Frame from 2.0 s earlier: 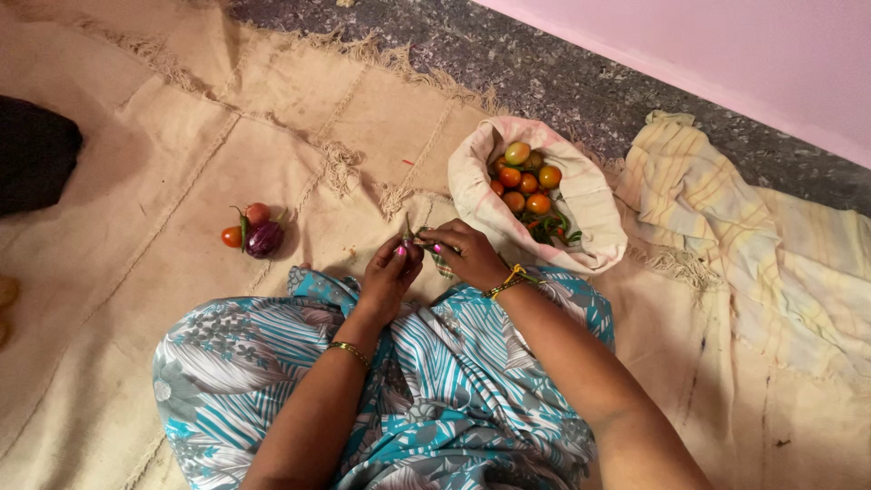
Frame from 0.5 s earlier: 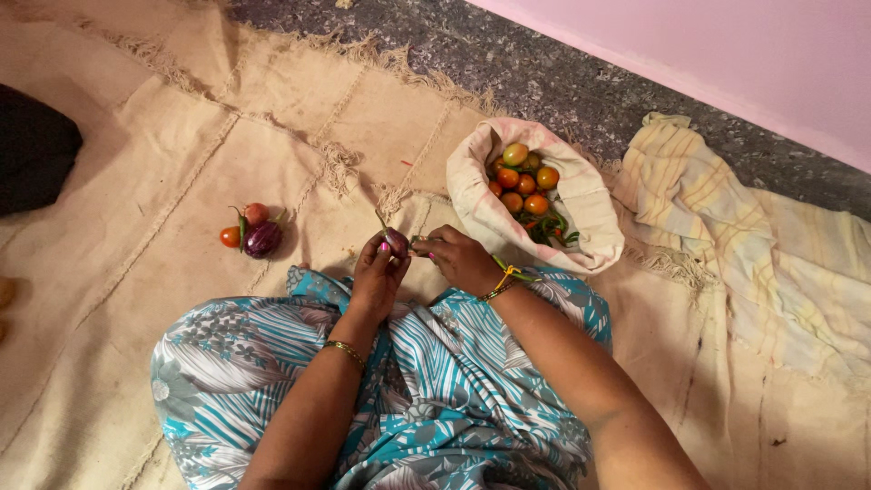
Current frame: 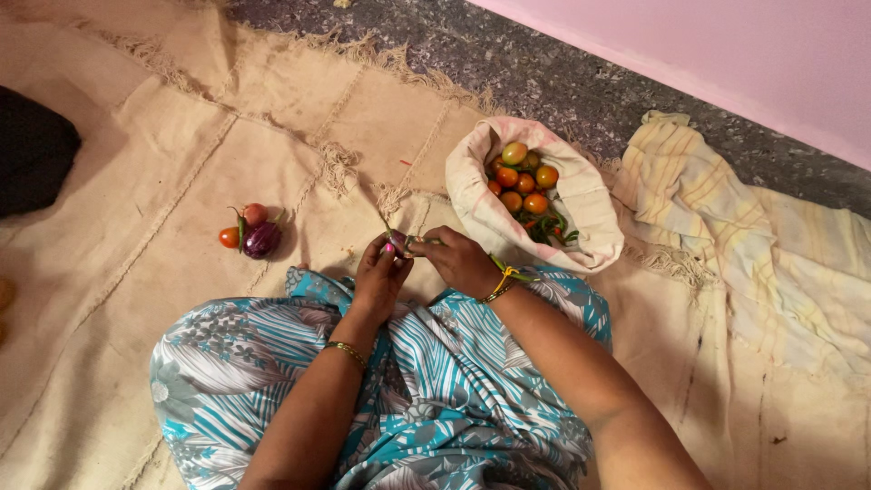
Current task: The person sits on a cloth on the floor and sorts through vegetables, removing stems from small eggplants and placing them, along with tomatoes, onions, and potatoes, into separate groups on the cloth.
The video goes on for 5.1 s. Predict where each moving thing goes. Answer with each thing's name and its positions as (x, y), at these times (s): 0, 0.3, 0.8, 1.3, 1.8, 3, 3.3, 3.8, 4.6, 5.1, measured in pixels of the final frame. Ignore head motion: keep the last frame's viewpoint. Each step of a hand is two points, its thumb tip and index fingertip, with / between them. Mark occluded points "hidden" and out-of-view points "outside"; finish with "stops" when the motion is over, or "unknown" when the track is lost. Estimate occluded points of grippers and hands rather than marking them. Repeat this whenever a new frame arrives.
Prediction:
small green checkered cloth: (419, 245) (417, 248) (419, 245) (434, 254) (428, 259) (429, 255) (436, 259) (433, 254) (420, 249) (417, 251)

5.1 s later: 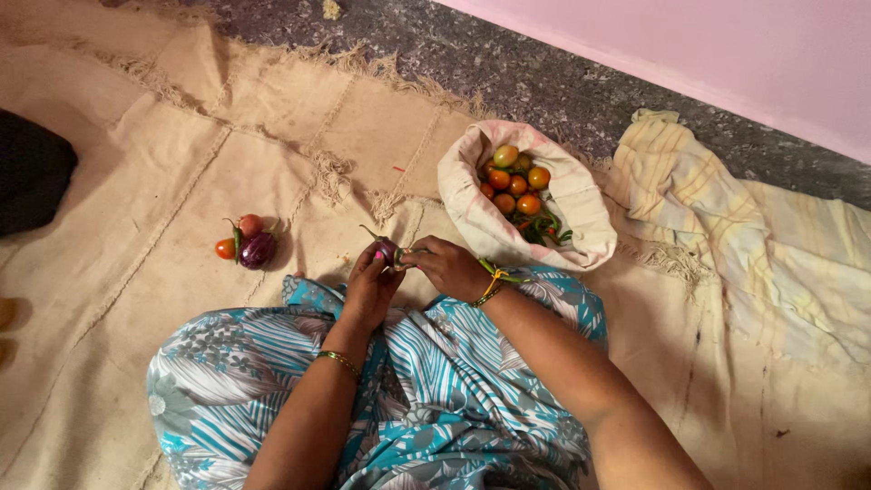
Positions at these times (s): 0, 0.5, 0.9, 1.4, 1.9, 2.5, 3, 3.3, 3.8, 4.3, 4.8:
small purple eggplant: (385, 252) (386, 252) (401, 260) (420, 269) (407, 262) (404, 265) (409, 262) (406, 261) (415, 266) stops
small green checkered cloth: (407, 256) (411, 253) (424, 253) (423, 232) (428, 241) (415, 242) (419, 236) (427, 242) (432, 238) (430, 231) (420, 237)
left hand: (379, 257)/(385, 243) (379, 257)/(384, 242) (392, 263)/(397, 245) (409, 274)/(419, 254) (398, 266)/(405, 244) (395, 267)/(399, 244) (400, 264)/(406, 245) (398, 266)/(402, 245) (405, 268)/(412, 252) stops
right hand: (420, 268)/(405, 259) (422, 260)/(407, 246) (430, 254)/(411, 239) (433, 243)/(419, 228) (436, 244)/(418, 226) (425, 257)/(407, 244) (431, 246)/(416, 233) (437, 247)/(419, 232) (443, 241)/(425, 226) (442, 241)/(426, 227) (432, 250)/(416, 238)

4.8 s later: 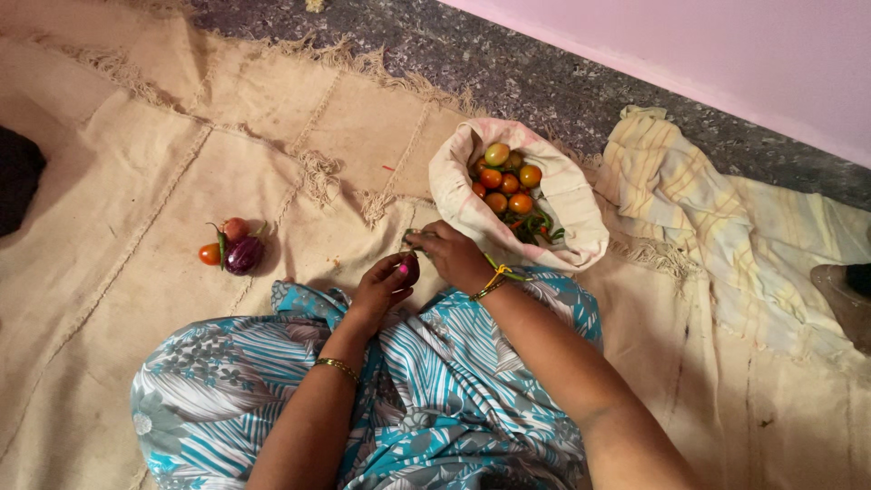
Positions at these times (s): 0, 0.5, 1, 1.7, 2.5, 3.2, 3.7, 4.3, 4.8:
small purple eggplant: (407, 267) (406, 267) (405, 266) (396, 258) stops
small green checkered cloth: (412, 237) (410, 242) (411, 247) (408, 251) (424, 255) (426, 252) (417, 251) (416, 248) (414, 243)
left hand: (402, 270)/(406, 258) (400, 268)/(404, 256) (398, 266)/(402, 254) (389, 261)/(392, 246) stops
right hand: (425, 250)/(408, 238) (422, 254)/(405, 243) (422, 260)/(403, 251) (419, 264)/(398, 252) (432, 252)/(409, 239) stops

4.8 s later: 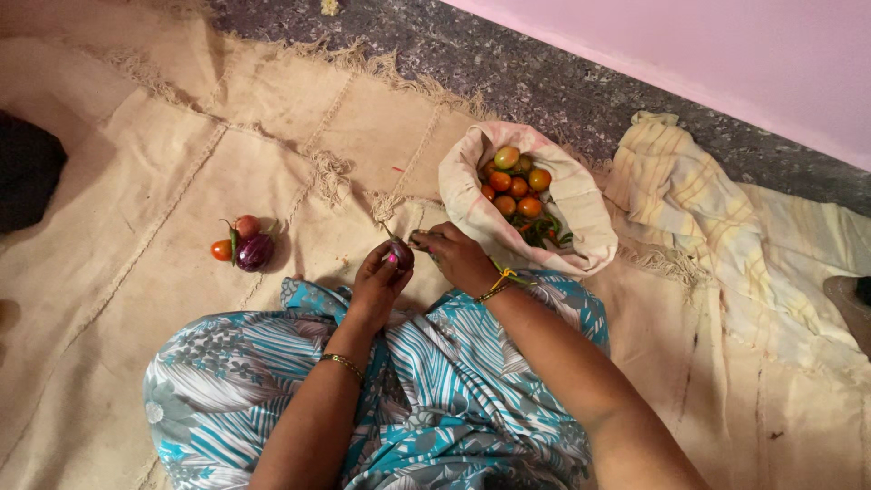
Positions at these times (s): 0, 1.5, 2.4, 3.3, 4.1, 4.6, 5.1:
small purple eggplant: (400, 255) (398, 253) (396, 253) (394, 250) (390, 252) stops
small green checkered cloth: (422, 242) (417, 243) (425, 253) (409, 263) (412, 252) (411, 258) (410, 260)
left hand: (392, 258)/(395, 243) (392, 257)/(396, 240) (390, 258)/(391, 241) (387, 256)/(389, 240) (388, 255)/(389, 240) (376, 253)/(375, 237) (378, 253)/(377, 237)
right hand: (432, 253)/(414, 236) (426, 257)/(407, 241) (435, 253)/(413, 235) (426, 273)/(398, 270) (432, 265)/(406, 254) (432, 270)/(405, 262) (429, 270)/(404, 264)

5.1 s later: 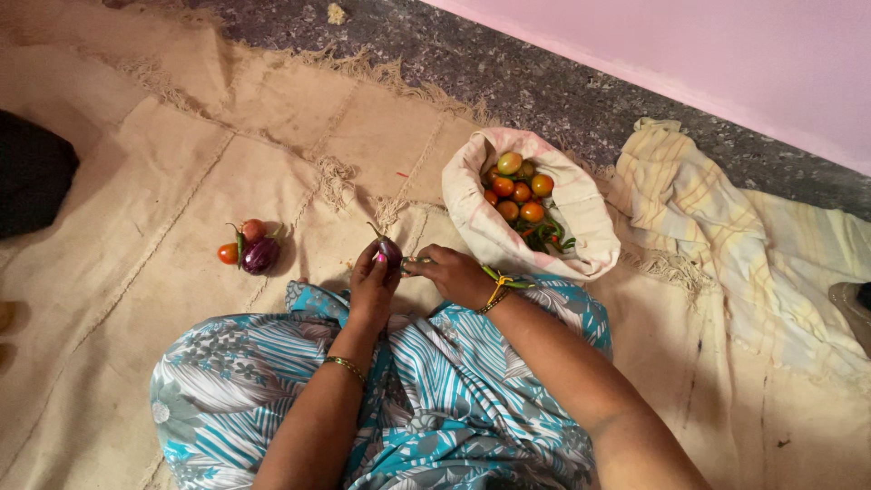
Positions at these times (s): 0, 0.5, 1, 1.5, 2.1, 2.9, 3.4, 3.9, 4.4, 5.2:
small purple eggplant: (388, 255) (389, 254) (390, 253) (413, 267) (416, 270) (416, 266) (403, 260) (404, 258) (384, 229) (384, 228)
small green checkered cloth: (412, 264) (412, 263) (410, 267) (425, 236) (421, 244) (427, 238) (415, 254) (426, 245) (424, 229) (413, 251)
left hand: (381, 257)/(380, 241) (383, 256)/(384, 241) (385, 256)/(386, 241) (409, 266)/(411, 245) (412, 270)/(412, 251) (412, 268)/(415, 250) (399, 263)/(400, 246) (399, 263)/(397, 245) (384, 235)/(376, 215) (387, 237)/(382, 214)
right hand: (431, 274)/(407, 268) (431, 275)/(406, 268) (432, 276)/(403, 270) (446, 251)/(421, 239) (439, 258)/(414, 247) (448, 250)/(422, 238) (436, 269)/(407, 257) (443, 258)/(419, 247) (445, 240)/(421, 223) (419, 274)/(401, 253)

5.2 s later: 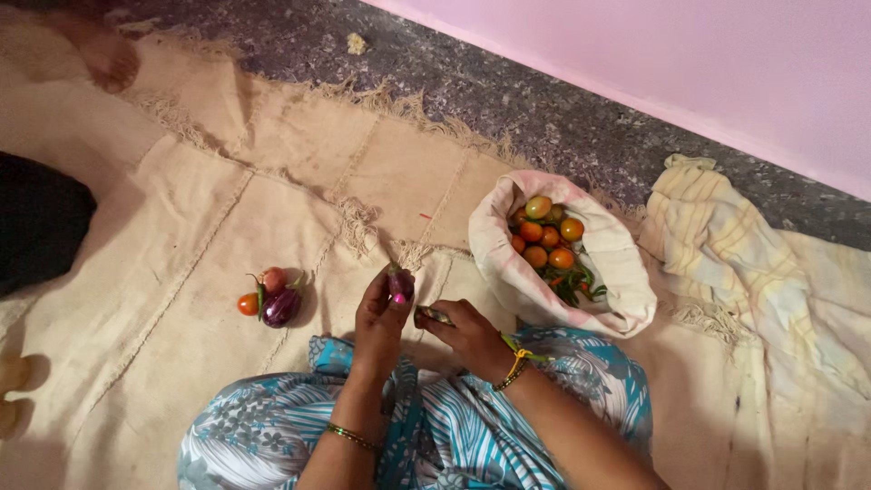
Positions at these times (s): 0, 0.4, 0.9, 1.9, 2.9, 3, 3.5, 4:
small purple eggplant: (400, 286) (409, 289) (411, 293) (416, 305) (397, 306) (394, 306) (397, 317) (412, 333)
small green checkered cloth: (431, 316) (429, 319) (437, 293) (439, 308) (421, 320) (422, 328) (423, 339) (432, 342)
left hand: (403, 296)/(397, 270) (414, 303)/(401, 273) (421, 308)/(405, 275) (416, 315)/(408, 286) (399, 315)/(392, 288) (396, 316)/(388, 291) (397, 323)/(393, 299) (412, 339)/(406, 315)
right hand: (438, 340)/(420, 319) (448, 335)/(428, 316) (457, 302)/(442, 293) (441, 306)/(431, 289) (431, 331)/(414, 322) (432, 335)/(415, 327) (429, 358)/(413, 340) (444, 340)/(427, 323)

